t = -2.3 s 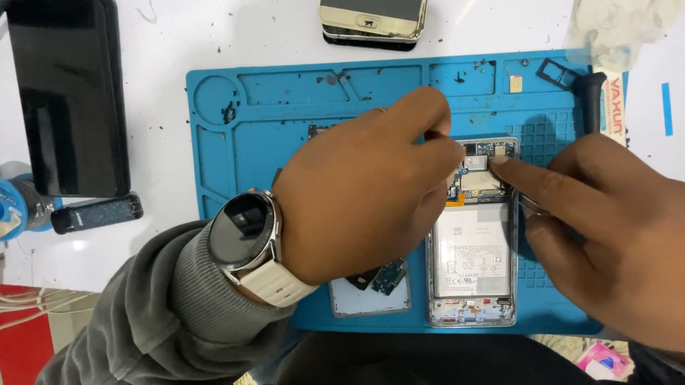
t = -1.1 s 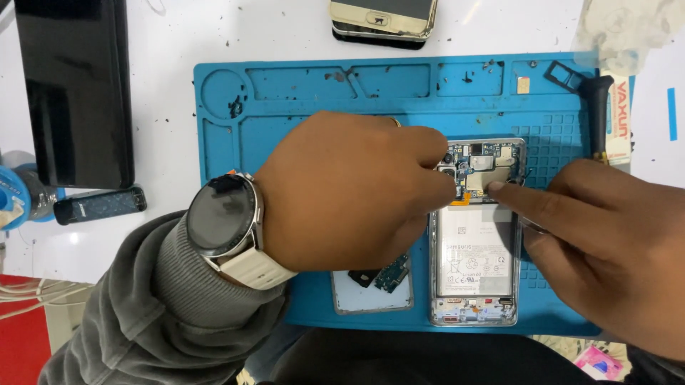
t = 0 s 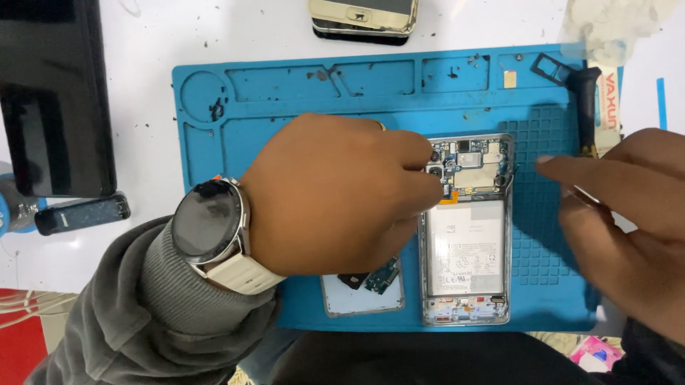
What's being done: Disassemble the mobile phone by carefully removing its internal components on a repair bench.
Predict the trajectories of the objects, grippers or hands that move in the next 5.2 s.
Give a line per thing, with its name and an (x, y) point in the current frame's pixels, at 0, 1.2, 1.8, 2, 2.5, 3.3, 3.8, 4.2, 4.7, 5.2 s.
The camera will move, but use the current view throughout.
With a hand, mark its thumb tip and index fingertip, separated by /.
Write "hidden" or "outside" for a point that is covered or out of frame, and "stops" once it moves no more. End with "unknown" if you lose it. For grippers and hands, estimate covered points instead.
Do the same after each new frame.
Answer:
curved metal tweezers: (599, 206) (570, 136) (653, 164) (616, 158) (611, 164) (605, 162) (602, 169) stops
left hand: (410, 202)/(390, 214) (493, 155)/(479, 166) (446, 242)/(486, 175) (443, 237)/(478, 176) (452, 234)/(470, 179) (455, 233)/(506, 154) (454, 232)/(496, 155) (453, 232)/(490, 157) (471, 228)/(491, 173) (480, 228)/(489, 173)
right hand: (580, 185)/(540, 161) (569, 175)/(582, 89) (625, 176)/(625, 106) (625, 160)/(596, 129) (564, 166)/(580, 156) (568, 161)/(584, 143) (548, 175)/(572, 159) (550, 175)/(564, 161) (548, 175)/(566, 162) (550, 171)/(571, 157)

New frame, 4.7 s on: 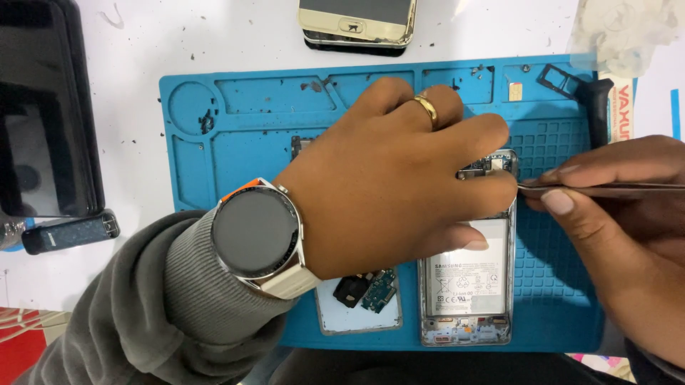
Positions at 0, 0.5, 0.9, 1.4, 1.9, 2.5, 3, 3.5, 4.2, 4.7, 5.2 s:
left hand: (469, 243)/(489, 190) (479, 243)/(488, 188) (466, 237)/(485, 179) (465, 240)/(484, 180) (474, 256)/(493, 175) (475, 252)/(495, 191) (486, 241)/(494, 189) (475, 236)/(487, 186) (474, 246)/(482, 185) (468, 242)/(481, 186) (466, 239)/(480, 183)
right hand: (551, 188)/(570, 175) (553, 185)/(576, 170) (549, 187)/(572, 176) (549, 189)/(567, 177) (550, 187)/(569, 177) (547, 188)/(562, 176) (549, 187)/(568, 174) (549, 187)/(565, 176) (554, 184)/(565, 181) (549, 175)/(557, 186) (548, 169)/(561, 181)

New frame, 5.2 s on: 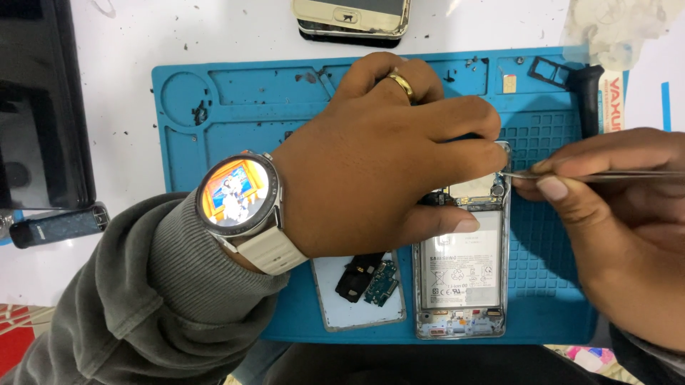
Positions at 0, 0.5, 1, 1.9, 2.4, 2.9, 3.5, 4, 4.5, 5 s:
curved metal tweezers: (599, 176) (599, 176) (599, 179) (599, 187) (600, 189) (603, 190) (599, 190) (594, 202) (541, 204) (592, 210)
left hand: (465, 231)/(479, 175) (464, 232)/(484, 172) (462, 232)/(480, 174) (455, 230)/(483, 168) (455, 224)/(482, 186) (455, 238)/(490, 184) (455, 238)/(488, 185) (449, 235)/(478, 184) stops
right hand: (544, 162)/(557, 174) (545, 168)/(557, 169) (546, 164)/(557, 174) (543, 181)/(560, 170) (541, 181)/(560, 174) (544, 183)/(554, 172) (539, 186)/(549, 179) (543, 208)/(561, 187) (540, 200)/(554, 215) (542, 194)/(558, 196)

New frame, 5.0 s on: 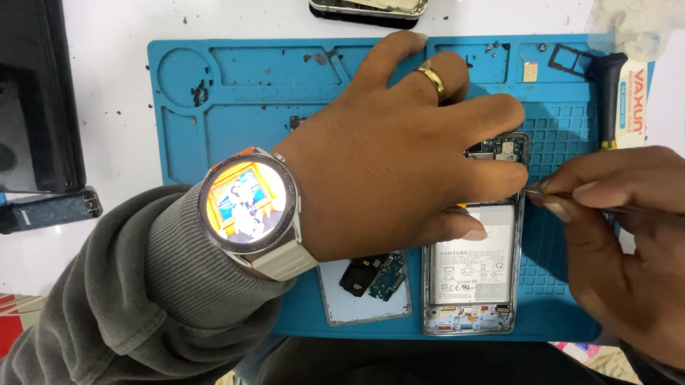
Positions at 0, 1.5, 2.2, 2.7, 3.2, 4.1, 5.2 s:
curved metal tweezers: (610, 207) (628, 175) (625, 180) (621, 181) (620, 179) (620, 191) (626, 174)
left hand: (465, 232)/(495, 179) (466, 227)/(511, 178) (466, 226)/(505, 173) (465, 230)/(506, 171) (464, 229)/(505, 173) (467, 227)/(500, 173) (467, 227)/(497, 172)
right hand: (557, 191)/(575, 192) (558, 178)/(553, 181) (559, 179)/(572, 171) (559, 176)/(580, 167) (561, 175)/(581, 167) (554, 187)/(563, 175) (574, 169)/(597, 168)

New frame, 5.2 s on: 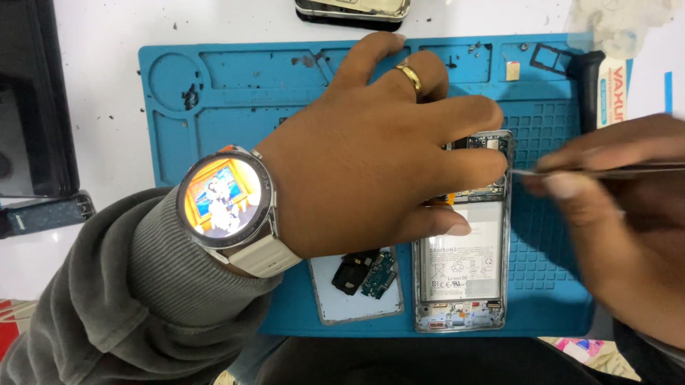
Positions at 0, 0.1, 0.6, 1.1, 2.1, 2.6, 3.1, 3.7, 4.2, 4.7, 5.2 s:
opened phone with exposed battery: (462, 231) (462, 231) (462, 231) (462, 231) (462, 231) (462, 231) (451, 208) (448, 212) (448, 212) (448, 212) (442, 209)
curved metal tweezers: (607, 172) (622, 169) (607, 176) (604, 184) (474, 350) (471, 344) (473, 329) (566, 248) (578, 170) (559, 194) (556, 204)
black flex ribbon cable: hidden hidden hidden hidden (285, 187) (289, 185) (298, 200) (481, 197) (545, 156) (534, 145) (534, 145)
left hand: (453, 227)/(479, 172) (451, 232)/(484, 172) (444, 231)/(475, 173) (421, 201)/(418, 209) (274, 172)/(244, 160) (257, 169)/(258, 165) (262, 177)/(257, 178) (472, 179)/(483, 146) (395, 36)/(369, 14) (387, 158)/(388, 98) (394, 176)/(410, 94)
right hand: (557, 168)/(579, 166) (591, 169)/(625, 145) (556, 177)/(589, 155) (561, 183)/(578, 162) (457, 338)/(443, 291) (457, 333)/(449, 290) (457, 334)/(449, 273) (504, 230)/(528, 174) (554, 173)/(568, 134) (541, 196)/(544, 172) (511, 223)/(517, 171)

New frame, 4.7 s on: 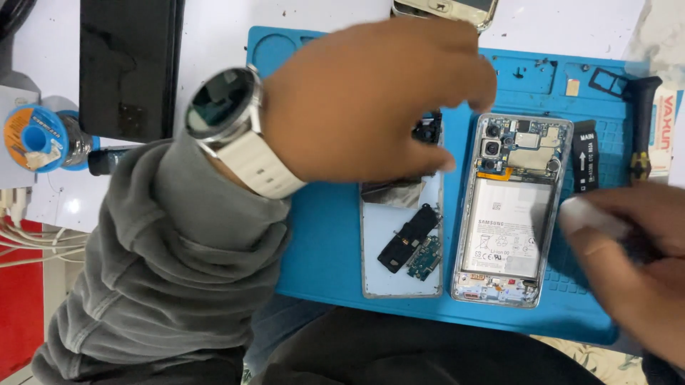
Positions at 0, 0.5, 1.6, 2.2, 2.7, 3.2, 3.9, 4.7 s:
opened phone with exposed battery: (511, 210) (507, 206) (601, 213) (607, 244) hidden (570, 203) (529, 228) (530, 223)
curved metal tweezers: (599, 221) (601, 226) hidden hidden hidden hidden outside outside
black and yellow screwdriver: (641, 134) (641, 134) (641, 134) (641, 134) (641, 134) (641, 134) (641, 134) (602, 116)
left hand: (453, 160)/(469, 106) (451, 179)/(486, 105) (501, 164)/(514, 76) (506, 134)/(574, 76) (502, 64)/(464, 67) (521, 74)/(419, 93) (417, 251)/(456, 239) (446, 270)/(440, 270)
right hand: (581, 220)/(585, 199) (554, 239)/(564, 193) (633, 205)/(619, 133) (655, 205)/(615, 164) unknown

